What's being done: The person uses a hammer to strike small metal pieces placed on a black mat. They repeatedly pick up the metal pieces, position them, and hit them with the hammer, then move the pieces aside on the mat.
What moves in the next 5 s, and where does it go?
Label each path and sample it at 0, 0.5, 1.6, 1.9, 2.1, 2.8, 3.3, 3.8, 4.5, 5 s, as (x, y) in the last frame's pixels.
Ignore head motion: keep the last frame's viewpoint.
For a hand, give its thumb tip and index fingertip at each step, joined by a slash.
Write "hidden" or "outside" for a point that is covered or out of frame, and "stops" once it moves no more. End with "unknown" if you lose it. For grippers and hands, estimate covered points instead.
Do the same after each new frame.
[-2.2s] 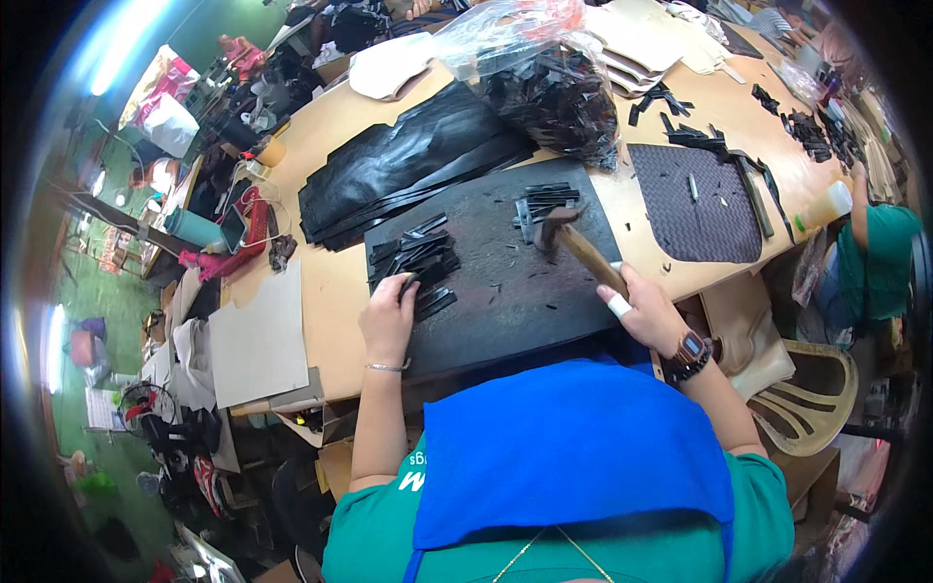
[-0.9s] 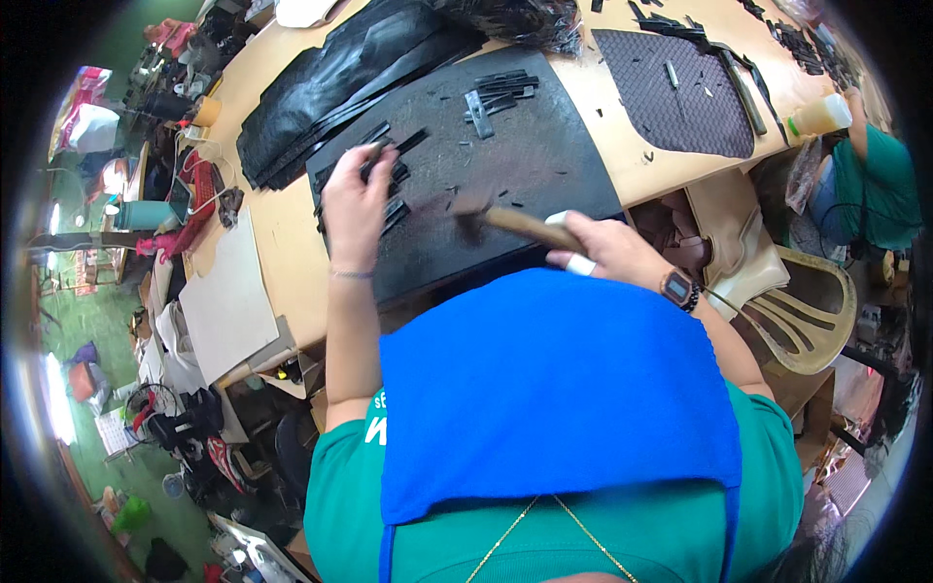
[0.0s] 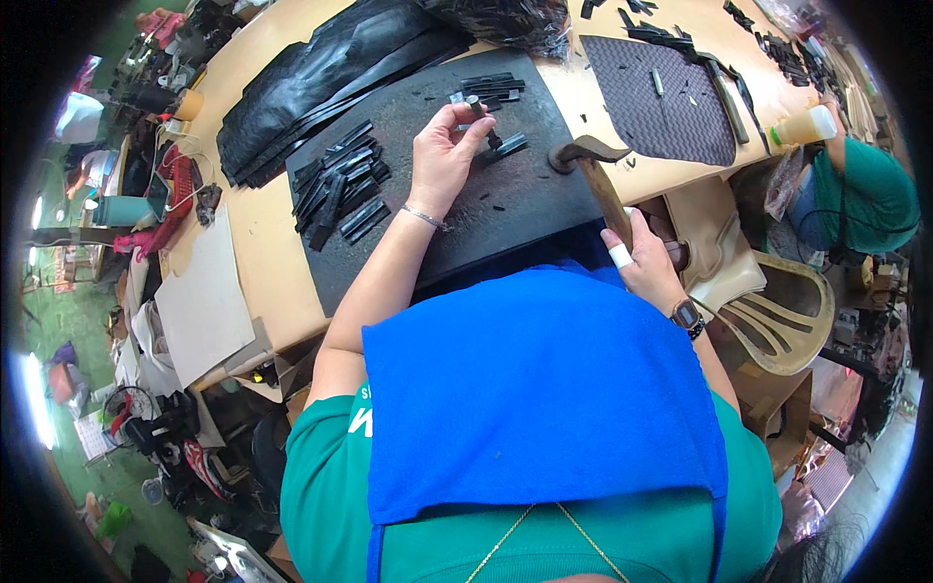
wooden-handled hammer: (601, 187) (601, 171) (622, 128) (604, 125) stops
metal hole punch: (484, 122) (485, 124) (407, 197) (416, 208) (417, 210) (427, 221) stops
gray-handled awl: (656, 83) (656, 83) (656, 83) (656, 83) (667, 88) (415, 156) (401, 177) (396, 171) (392, 167) (391, 183)
left hand: (490, 121)/(485, 112) (481, 118)/(482, 112) (423, 210)/(421, 189) (433, 216)/(424, 207) (432, 224)/(424, 215) (444, 229)/(427, 223) stops
right hand: (606, 232)/(617, 218) (585, 230)/(595, 205) (624, 160)/(639, 149) (650, 95)/(666, 87) (676, 102)/(683, 89) (428, 188)/(420, 159) (419, 201)/(411, 176) (417, 200)/(407, 175) (414, 192)/(406, 168) (418, 204)/(407, 183)

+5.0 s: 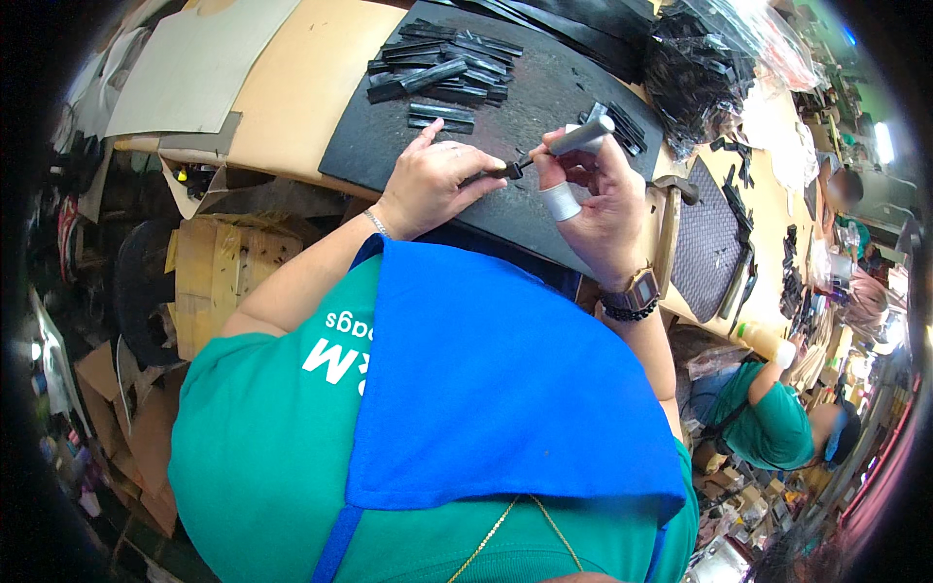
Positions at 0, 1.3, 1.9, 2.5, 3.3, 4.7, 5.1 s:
wooden-handled hammer: (669, 230) (669, 230) (669, 230) (669, 230) (669, 230) (674, 253) (641, 259)
metal hole punch: (494, 173) (501, 148) (445, 129) (399, 132) (312, 119) (580, 137) (607, 144)
gray-handled awl: (576, 138) (611, 167) (683, 242) (708, 274) stops
left hand: (498, 188)/(490, 170) (482, 161)/(482, 144) (438, 142)/(430, 128) (410, 141)/(405, 123) (300, 116)/(298, 98) (585, 149)/(587, 136) (609, 160)/(604, 142)
right hand: (537, 162)/(549, 139) (676, 169)/(614, 131) (734, 234)/(733, 223) (530, 242)/(570, 173) (410, 271)/(407, 180) (650, 279)/(648, 272) (621, 288)/(633, 289)

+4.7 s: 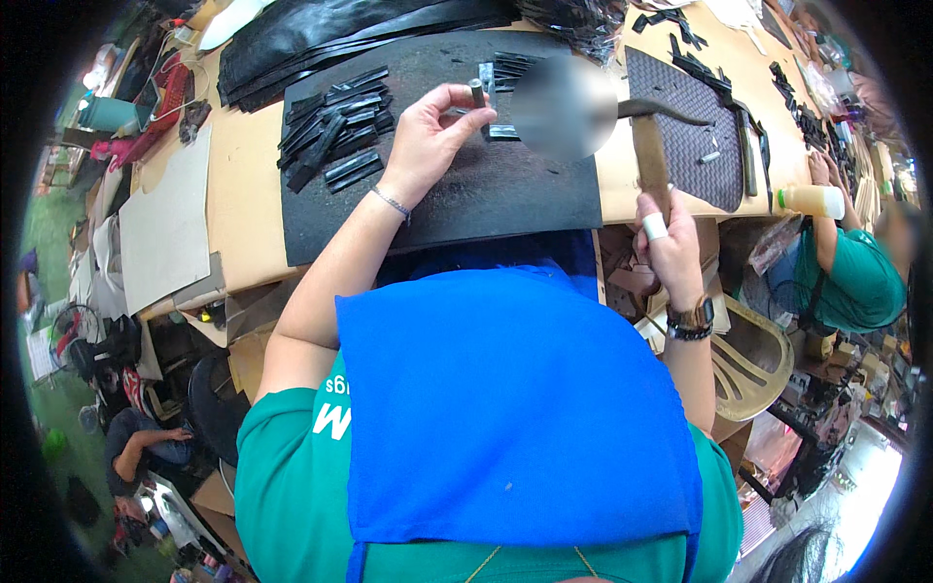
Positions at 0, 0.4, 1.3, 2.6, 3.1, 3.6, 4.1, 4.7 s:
wooden-handled hammer: (650, 157) (622, 183) (622, 177) (628, 127) (609, 180) (597, 151) (588, 155) (596, 158)
metal hole punch: (480, 106) (512, 95) (526, 103) (537, 105) (337, 140) (357, 163) (490, 97) (480, 80)
small black strip: hidden hidden hidden (357, 161) (357, 161) (369, 152) (497, 114) (493, 109)
left hand: (489, 115)/(487, 101) (524, 108)/(510, 95) (534, 118)/(524, 99) (541, 119)/(527, 110) (356, 148)/(350, 145) (376, 164)/(363, 154) (498, 109)/(491, 97) (489, 95)/(477, 83)
right hand: (640, 198)/(639, 192) (615, 223)/(634, 216) (620, 219)/(636, 217) (623, 177)/(638, 166) (613, 220)/(627, 212) (591, 175)/(611, 174) (587, 197)/(606, 189) (585, 193)/(600, 190)

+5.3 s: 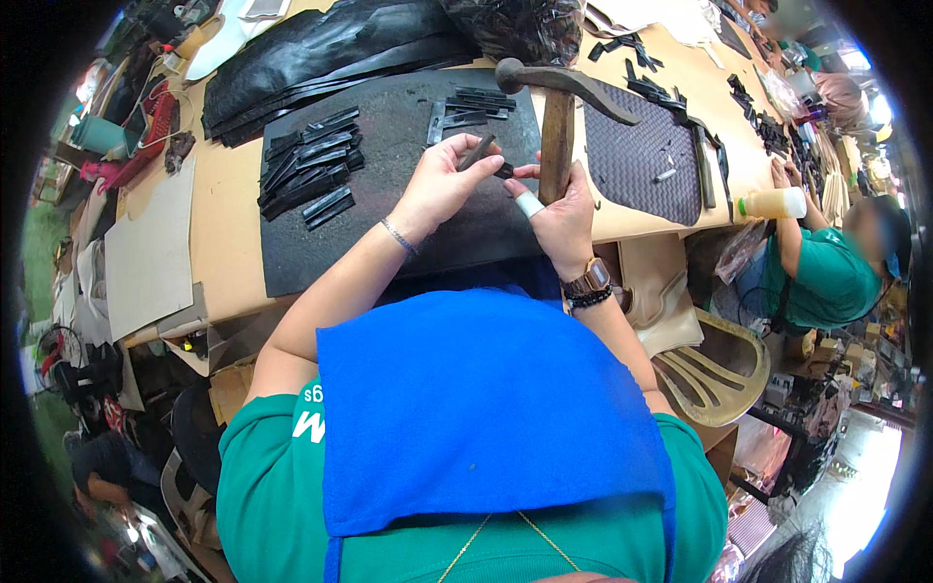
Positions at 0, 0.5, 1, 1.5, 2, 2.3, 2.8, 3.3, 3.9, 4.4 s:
wooden-handled hammer: (557, 134) (562, 154) (571, 206) (555, 217) (556, 214) (569, 227) (570, 224) (569, 223) (570, 223) (600, 159)
metal hole punch: (477, 152) (475, 142) (436, 112) (333, 213) (369, 187) (434, 183) (452, 145) (462, 153) (462, 155) (472, 153)
small black strip: (503, 169) (497, 152) (473, 121) stops
small black strip: (327, 201) (327, 201) (327, 201) (335, 197) (405, 172) (466, 177) stops
left hand: (498, 162)/(497, 152) (485, 151)/(483, 137) (456, 130)/(437, 102) (351, 223)/(339, 207) (390, 195)/(382, 181) (446, 189)/(440, 179) (457, 152)/(453, 141) (466, 161)/(461, 147) (467, 161)/(463, 146) (476, 164)/(469, 150)
right hand: (508, 186)/(537, 156) (525, 204)/(541, 187) (566, 245)/(583, 237) (558, 254)/(570, 235) (556, 253)/(570, 241) (566, 264)/(576, 247) (564, 263)/(571, 247) (563, 263)/(571, 251) (564, 262)/(574, 249) (595, 216)/(601, 195)

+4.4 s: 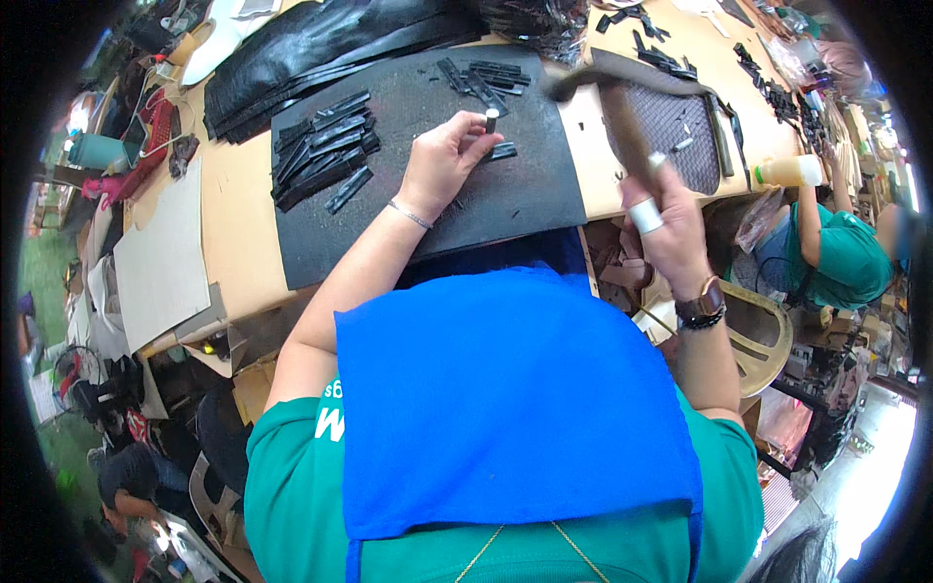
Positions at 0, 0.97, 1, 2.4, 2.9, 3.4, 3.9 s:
wooden-handled hammer: (624, 128) (542, 169) (541, 169) (554, 170) (556, 168) (556, 172) (549, 179)
metal hole punch: (490, 128) (459, 128) (429, 126) hidden (369, 204) hidden hidden
small black strip: (499, 152) (499, 152) (499, 152) (496, 157) (478, 160) (490, 156) (482, 150)
left hand: (495, 140)/(487, 125) (447, 121)/(446, 122) (431, 118)/(435, 119) (479, 159)/(477, 146) (383, 208)/(372, 212) (481, 165)/(481, 150) (478, 157)/(467, 148)
right hand: (623, 185)/(626, 164) (553, 209)/(569, 197) (552, 210)/(568, 201) (567, 213)/(584, 199) (568, 211)/(583, 198) (567, 213)/(585, 202) (558, 217)/(573, 204)

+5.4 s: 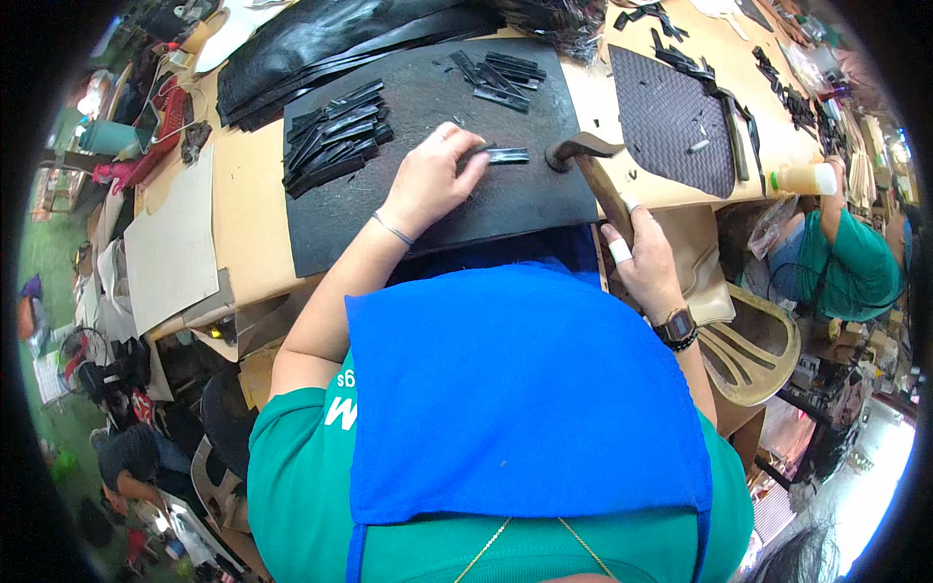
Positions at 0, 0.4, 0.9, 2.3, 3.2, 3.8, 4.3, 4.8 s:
wooden-handled hammer: (601, 185) (605, 187) (606, 190) (765, 83) (578, 195) (603, 181) (598, 187) (600, 190)
metal hole punch: (474, 152) (492, 120) (492, 129) (512, 124) (326, 159) (401, 140) (476, 128) (488, 141)
small black strip: hidden hidden hidden hidden hidden (470, 160) (498, 165) (498, 165)
left hand: (484, 159)/(478, 147) (492, 122)/(494, 109) (497, 133)/(493, 120) (510, 142)/(506, 121) (348, 158)/(333, 148) (465, 168)/(469, 154) (479, 127)/(480, 115) (493, 147)/(491, 131)
right hand: (607, 227)/(624, 198) (609, 229)/(623, 202) (608, 230)/(623, 207) (697, 148)/(695, 122) (597, 239)/(588, 177) (604, 227)/(619, 171) (599, 234)/(615, 178) (598, 234)/(615, 178)

